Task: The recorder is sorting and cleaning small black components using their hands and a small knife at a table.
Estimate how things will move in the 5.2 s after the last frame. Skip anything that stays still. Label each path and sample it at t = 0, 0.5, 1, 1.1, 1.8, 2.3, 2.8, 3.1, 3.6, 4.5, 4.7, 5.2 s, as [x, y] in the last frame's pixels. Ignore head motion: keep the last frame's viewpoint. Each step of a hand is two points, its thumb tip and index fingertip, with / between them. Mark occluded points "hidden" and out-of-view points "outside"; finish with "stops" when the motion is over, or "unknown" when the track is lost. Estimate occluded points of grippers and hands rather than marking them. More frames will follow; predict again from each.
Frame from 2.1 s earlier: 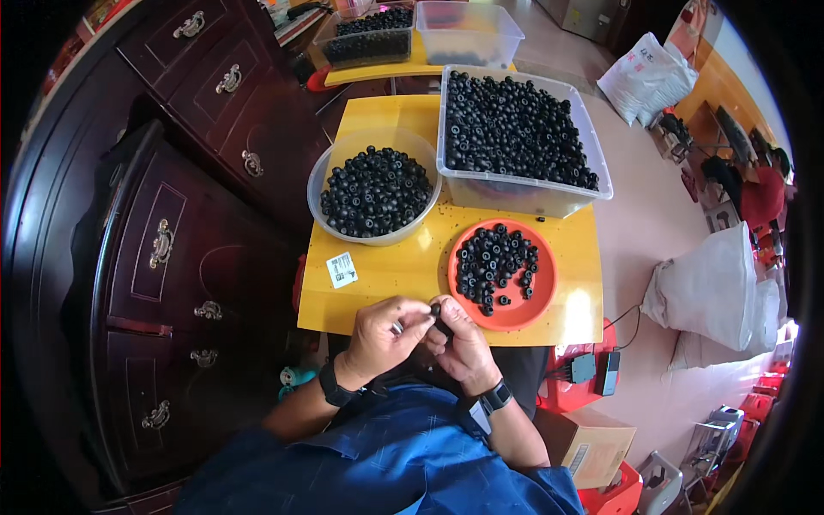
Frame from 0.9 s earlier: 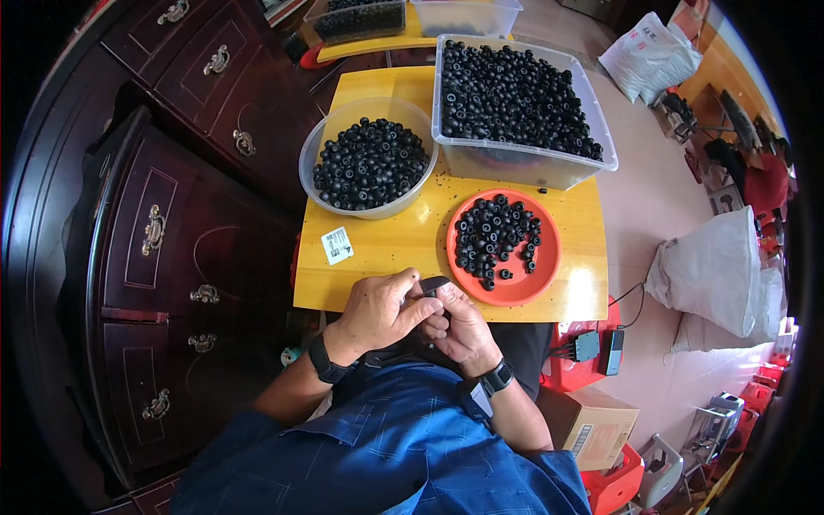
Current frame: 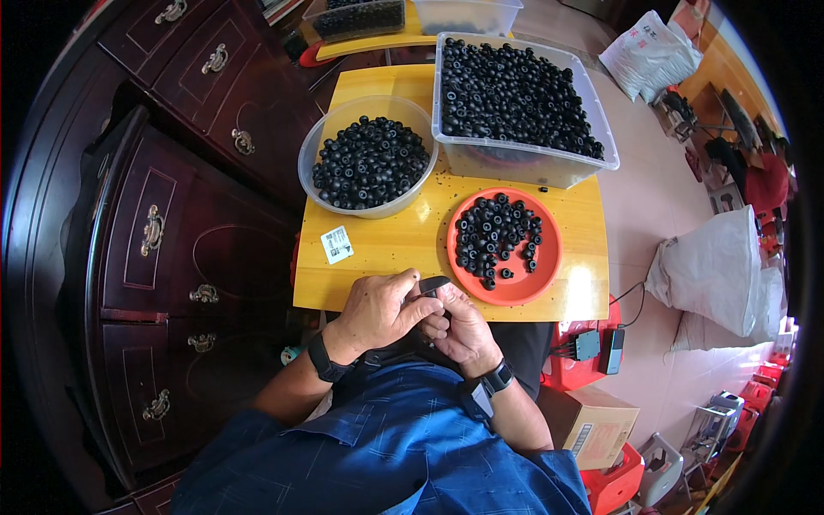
small knife with dark blade: [431, 283] [432, 287] [429, 283] [415, 257] [435, 303] [422, 284] [418, 282] [419, 292] [422, 285] [428, 286] [432, 289] [417, 280]
left hand: [441, 301]/[413, 295] [439, 303]/[414, 302] [428, 294]/[425, 277] [417, 271]/[413, 249] [430, 313]/[430, 294] [423, 299]/[420, 285] [417, 295]/[422, 276] [422, 296]/[424, 282] [431, 305]/[405, 291] [436, 302]/[413, 294] [437, 302]/[413, 297] [426, 294]/[416, 287]
right hand: [445, 283]/[432, 292] [446, 283]/[439, 295] [442, 281]/[429, 291] [443, 277]/[424, 287] [442, 275]/[410, 271] [446, 279]/[422, 275] [436, 286]/[418, 286] [434, 289]/[423, 280] [441, 288]/[428, 282] stops

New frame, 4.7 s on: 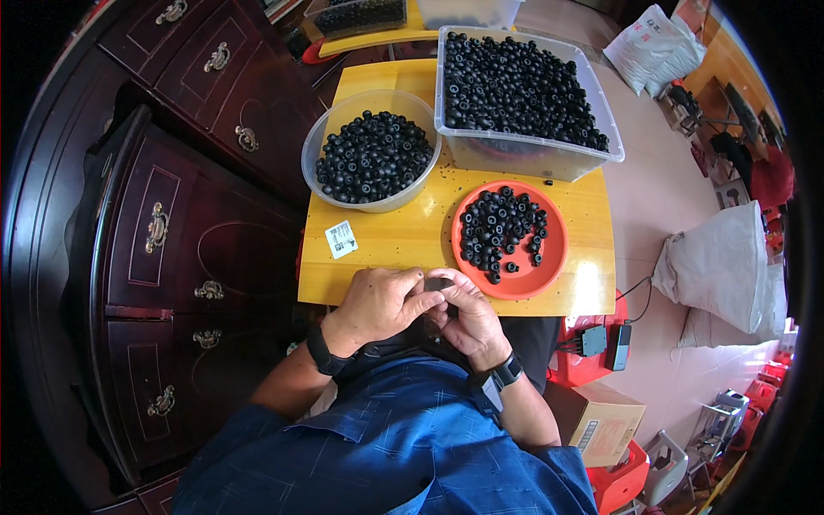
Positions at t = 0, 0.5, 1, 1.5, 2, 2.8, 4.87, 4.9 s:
small knife with dark blade: [436, 283] [421, 274] [418, 270] [427, 278] [430, 280] [431, 277] hidden hidden
left hand: [442, 296]/[417, 291] [430, 288]/[420, 281] [430, 287]/[431, 283] [437, 296]/[411, 286] [437, 297]/[413, 288] [437, 295]/[413, 285] [430, 292]/[430, 266] [437, 305]/[438, 278]
right hand: [447, 280]/[433, 276] [447, 278]/[438, 277] [447, 286]/[443, 289] [445, 279]/[444, 288] [444, 280]/[441, 287] [446, 279]/[444, 287] [453, 269]/[424, 268] [453, 269]/[423, 268]

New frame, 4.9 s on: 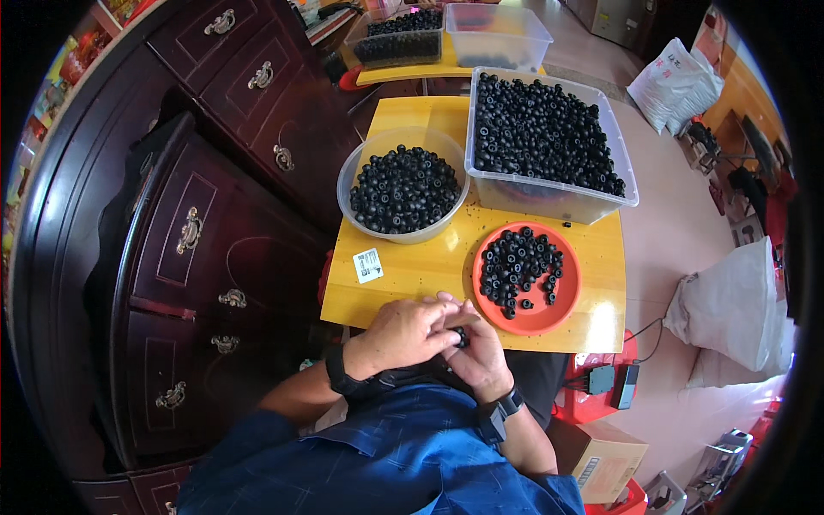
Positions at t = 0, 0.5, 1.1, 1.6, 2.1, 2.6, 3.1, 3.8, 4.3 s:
small knife with dark blade: hidden [457, 321] [433, 301] [437, 304] [433, 299] [445, 313] [449, 319] [432, 302] [434, 298]
left hand: [453, 334]/[456, 309] [451, 331]/[453, 315] [444, 323]/[438, 322] [445, 324]/[435, 319] [443, 317]/[433, 314] [451, 330]/[429, 318] [453, 331]/[430, 322] [449, 324]/[439, 318] [448, 318]/[443, 311]
right hand: [470, 303]/[443, 299] [470, 304]/[445, 301] [460, 311]/[450, 318] [461, 306]/[452, 314] [464, 308]/[456, 317] stops

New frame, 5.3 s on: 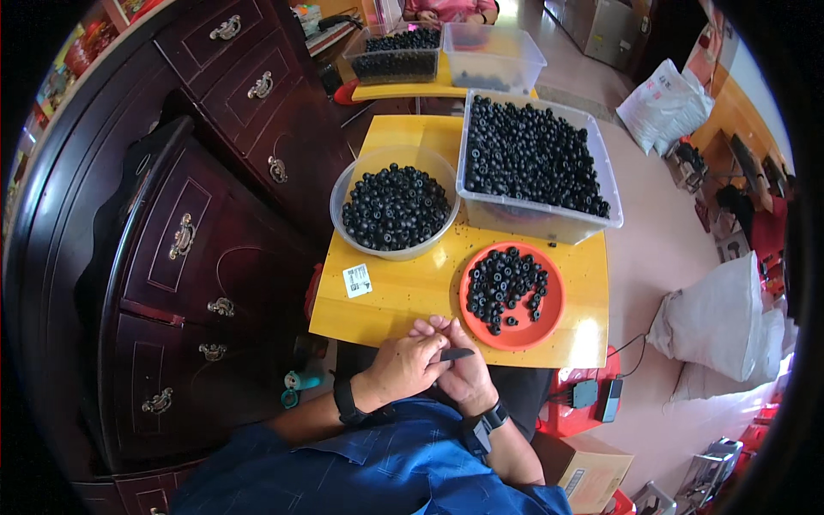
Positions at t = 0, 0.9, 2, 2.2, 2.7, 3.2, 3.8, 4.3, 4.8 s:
small knife with dark blade: [453, 354] [439, 337] [430, 339] [430, 337] [432, 340] [433, 340] [426, 335] [422, 326] [393, 257]
left hand: [448, 364]/[446, 346] [436, 349]/[431, 338] [429, 354]/[417, 345] [433, 359]/[418, 343] [436, 360]/[419, 344] [436, 360]/[416, 345] [433, 358]/[415, 347] [432, 349]/[431, 343] [403, 274]/[389, 258]
right hand: [458, 319]/[433, 322] [449, 334]/[444, 332] [450, 337]/[445, 343] [448, 339]/[444, 343] [445, 342]/[441, 343] [445, 344]/[441, 341] [450, 339]/[448, 344] [446, 343]/[442, 349] [463, 327]/[467, 321]

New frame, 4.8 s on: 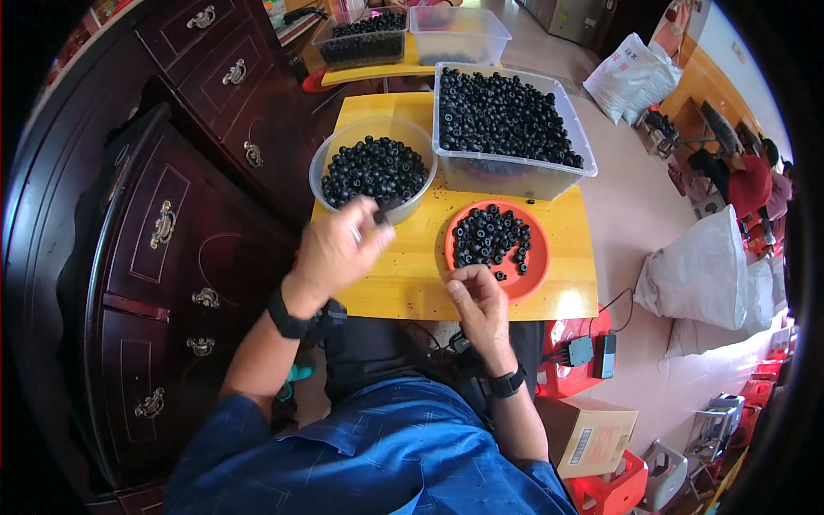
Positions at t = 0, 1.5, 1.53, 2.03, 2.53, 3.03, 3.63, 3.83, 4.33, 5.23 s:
small knife with dark blade: [377, 218] [418, 310] [418, 310] [423, 313] [429, 313] [450, 294] [433, 298] [431, 296] [429, 317] [443, 294]
handful of small black rings: hidden hidden hidden [520, 276] [505, 286] [473, 311] [451, 322] [446, 328] [446, 331] [458, 325]
left hand: [389, 233]/[373, 220] [419, 326]/[406, 321] [419, 326]/[406, 322] [423, 328]/[409, 323] [429, 329]/[419, 322] [446, 305]/[450, 284] [435, 310]/[434, 291] [434, 309]/[432, 290] [438, 312]/[438, 300] [449, 313]/[427, 306]
right hand: [453, 285]/[456, 279] [465, 267]/[481, 266] [466, 266]/[482, 265] [542, 238]/[523, 242] [519, 258]/[500, 246] [481, 281]/[455, 265] [456, 294]/[434, 287] [450, 299]/[435, 301] [447, 300]/[432, 303] [462, 293]/[457, 301]

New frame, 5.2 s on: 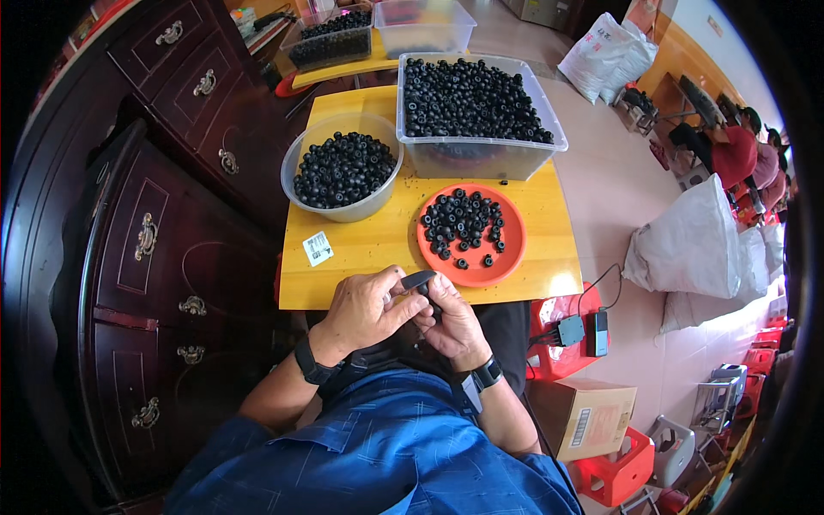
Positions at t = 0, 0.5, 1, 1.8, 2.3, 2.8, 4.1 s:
small knife with dark blade: [416, 279] [417, 283] [421, 289] [409, 276] [410, 276] [393, 250] [402, 268]
left hand: [423, 298]/[402, 293] [425, 301]/[400, 296] [424, 302]/[399, 302] [416, 295]/[400, 300] [411, 292]/[394, 288] [396, 267]/[389, 245] [409, 291]/[389, 288]
right hand: [436, 277]/[432, 286] [431, 283]/[427, 289] [430, 284]/[426, 288] [430, 282]/[424, 293] [418, 279]/[415, 286] [429, 272]/[408, 273] unknown

